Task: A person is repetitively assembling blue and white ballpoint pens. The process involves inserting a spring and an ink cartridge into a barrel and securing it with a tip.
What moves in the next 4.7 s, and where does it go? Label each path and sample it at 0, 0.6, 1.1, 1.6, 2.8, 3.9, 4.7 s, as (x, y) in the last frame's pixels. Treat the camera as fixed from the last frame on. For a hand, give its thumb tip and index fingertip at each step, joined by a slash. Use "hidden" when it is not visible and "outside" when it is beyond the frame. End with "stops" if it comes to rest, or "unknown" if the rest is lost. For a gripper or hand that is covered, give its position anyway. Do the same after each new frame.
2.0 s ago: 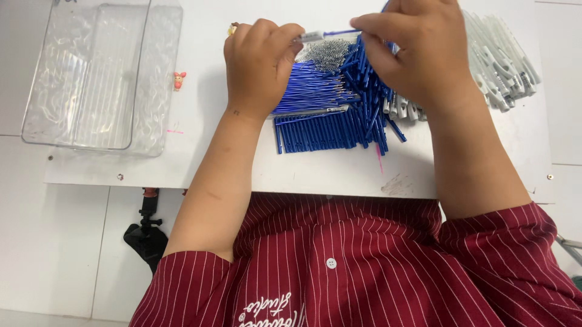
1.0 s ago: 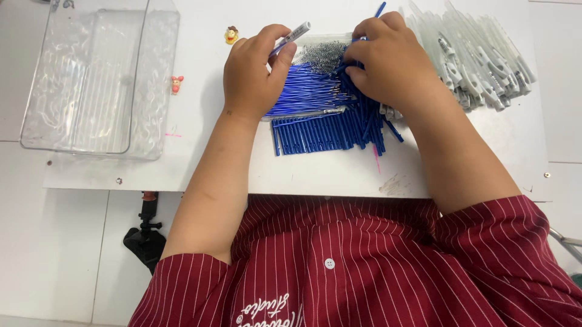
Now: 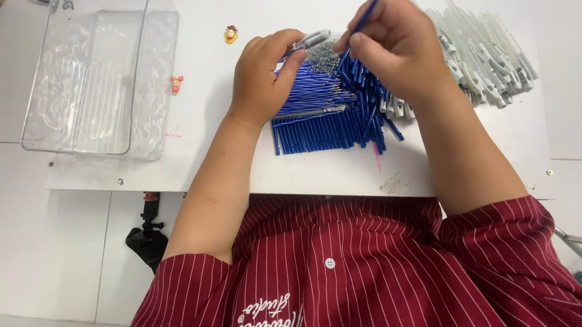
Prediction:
white and clear pen barrel: (296, 48) (300, 52) (300, 55) (302, 50) (307, 56) (311, 59) (73, 53)
dark blue pen plunger: (363, 20) (357, 38) (357, 35) (355, 22) (340, 43) (347, 38) (76, 22)
left hand: (300, 52)/(305, 42) (305, 59)/(308, 44) (309, 62)/(311, 47) (309, 58)/(298, 57) (311, 61)/(300, 63) (318, 64)/(302, 71) (84, 62)/(70, 70)
right hand: (353, 39)/(352, 33) (340, 48)/(341, 35) (338, 47)/(339, 33) (354, 23)/(353, 18) (352, 36)/(347, 38) (358, 27)/(354, 44) (482, 36)/(485, 37)

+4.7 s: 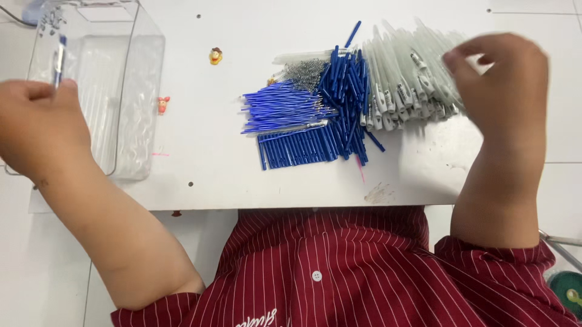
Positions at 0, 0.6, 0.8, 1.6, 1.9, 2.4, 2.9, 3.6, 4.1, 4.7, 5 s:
white and clear pen barrel: (58, 73) (110, 106) (130, 119) stops
white and clear pen barrel: hidden hidden (351, 73) (267, 63) (273, 67) (281, 72) (292, 79) (271, 68) (252, 57) (252, 58) (245, 56)
left hand: (70, 81)/(56, 89) (150, 58)/(120, 41) (314, 92)/(305, 44) (269, 65)/(267, 69) (275, 71)/(277, 68) (285, 77)/(287, 72) (293, 84)/(300, 74) (284, 70)/(279, 60) (262, 58)/(253, 47) (261, 58)/(253, 48) (252, 55)/(245, 45)
right hand: (452, 50)/(455, 51) (444, 70)/(450, 86) (381, 84)/(391, 83) (322, 84)/(325, 94) (321, 81)/(320, 79) (328, 73)/(329, 75) (329, 68)/(329, 70) (329, 82)/(331, 72) (294, 103)/(290, 102) (301, 102)/(298, 108) (304, 101)/(296, 100)

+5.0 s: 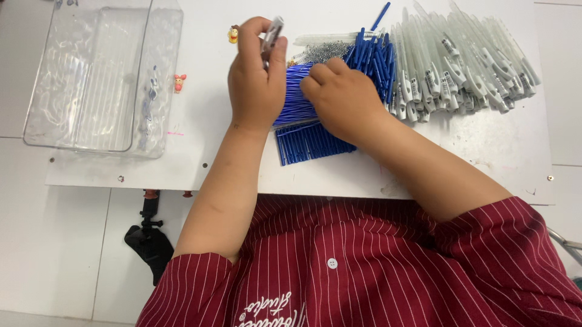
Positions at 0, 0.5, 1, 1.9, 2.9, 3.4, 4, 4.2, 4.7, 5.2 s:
white and clear pen barrel: (269, 42) (307, 64) (310, 67) (287, 49) (307, 66) (307, 66) (307, 72) (286, 54) (309, 59) (311, 65)
dark blue pen plunger: hidden hidden hidden hidden (354, 40) (370, 48) (331, 69) (330, 58) (343, 51) (354, 50)
left hand: (277, 41)/(271, 30) (320, 66)/(318, 49) (322, 73)/(322, 54) (297, 51)/(294, 34) (322, 72)/(325, 51) (320, 70)/(318, 55) (329, 77)/(325, 79) (312, 58)/(313, 52) (306, 68)/(319, 35) (309, 75)/(323, 44)
right hand: (324, 92)/(315, 91) (380, 26)/(383, 23) (366, 35)/(374, 26) (280, 159)/(276, 161) (381, 26)/(385, 27) (386, 20)/(390, 33) (334, 66)/(333, 74) (342, 61)/(340, 57) (366, 42)/(362, 56) (372, 42)/(370, 54)

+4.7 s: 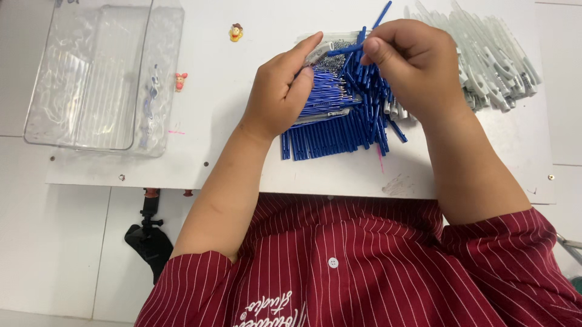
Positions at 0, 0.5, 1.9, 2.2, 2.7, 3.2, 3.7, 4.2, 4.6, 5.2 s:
white and clear pen barrel: (311, 58) (312, 64) (325, 72) (323, 70) (78, 82) (97, 92) (119, 103) stops
dark blue pen plunger: (346, 50) (356, 49) (362, 54) (360, 51) (86, 50) (97, 61) (110, 74) stops
white and clear pen barrel: hidden hidden hidden hidden hidden hidden (365, 50) (298, 35) (302, 39) (313, 48)
left hand: (308, 67)/(321, 34) (310, 74)/(325, 43) (331, 79)/(311, 95) (329, 77)/(325, 82) (80, 91)/(78, 117) (180, 68)/(157, 45) (340, 65)/(359, 45) (290, 45)/(298, 27) (296, 50)/(305, 31) (302, 59)/(315, 40)
right hand: (369, 41)/(364, 55) (374, 41)/(372, 53) (371, 43)/(368, 53) (372, 38)/(364, 47) (436, 38)/(439, 36) (426, 88)/(445, 89) (360, 59)/(372, 55) (342, 55)/(340, 58) (346, 47)/(343, 47) (338, 46)/(336, 48)

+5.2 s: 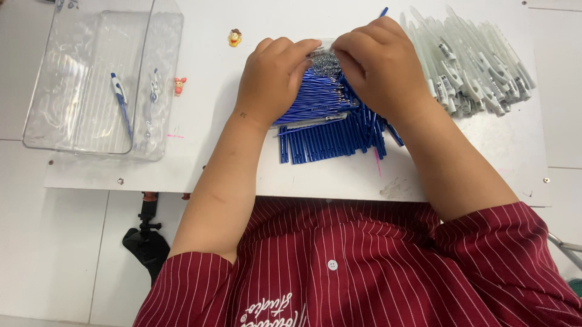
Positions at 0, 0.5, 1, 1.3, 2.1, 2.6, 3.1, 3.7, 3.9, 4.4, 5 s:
white and clear pen barrel: (315, 50) (298, 47) (287, 40) (289, 40) (311, 49) (309, 53) (303, 49) (311, 61) stops
dark blue pen plunger: hidden hidden hidden hidden hidden hidden hidden (376, 34) (374, 37) (357, 37) (346, 47)
left hand: (304, 61)/(317, 43) (303, 54)/(302, 41) (295, 48)/(293, 32) (295, 48)/(294, 33) (315, 59)/(316, 44) (317, 61)/(318, 46) (309, 56)/(308, 42) (321, 67)/(325, 50) (321, 66)/(325, 45) (323, 67)/(326, 46) (323, 67)/(320, 42)
right hand: (340, 48)/(338, 50) (361, 51)/(369, 50) (312, 97)/(316, 94) (312, 103)/(314, 97) (366, 26)/(368, 29) (351, 42)/(355, 28) (369, 64)/(379, 66) (378, 20)/(371, 21) (384, 15)/(373, 16) (371, 21)/(368, 25) (355, 44)/(349, 45)

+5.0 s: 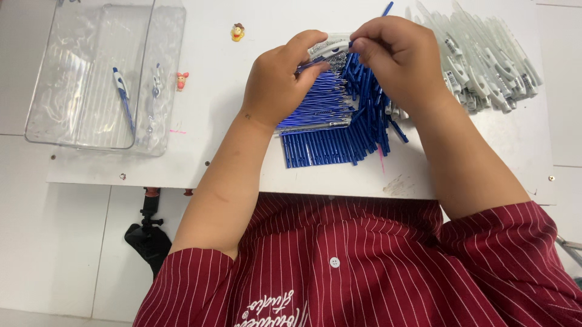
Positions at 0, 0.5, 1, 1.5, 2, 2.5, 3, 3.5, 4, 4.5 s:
white and clear pen barrel: (314, 59) (320, 61) (330, 63) (115, 26) (155, 100) stops
dark blue pen plunger: (350, 45) (354, 47) (361, 51) hidden hidden hidden hidden hidden hidden hidden
white and clear pen barrel: hidden hidden hidden hidden hidden (519, 93) (348, 49) (288, 31) (293, 39) (295, 40)
left hand: (326, 65)/(324, 39) (331, 67)/(333, 36) (338, 68)/(339, 45) (133, 37)/(112, 17) (124, 58)/(97, 49) (240, 56)/(225, 36) (330, 53)/(346, 36) (284, 41)/(289, 28) (291, 48)/(295, 37) (293, 49)/(297, 40)
right hand: (360, 41)/(353, 42) (361, 35)/(360, 58) (370, 29)/(372, 66) (462, 12)/(459, 24) (476, 70)/(493, 73) (496, 82)/(507, 83) (360, 62)/(369, 40) (347, 58)/(343, 55) (337, 61)/(336, 60) (333, 62)/(333, 64)

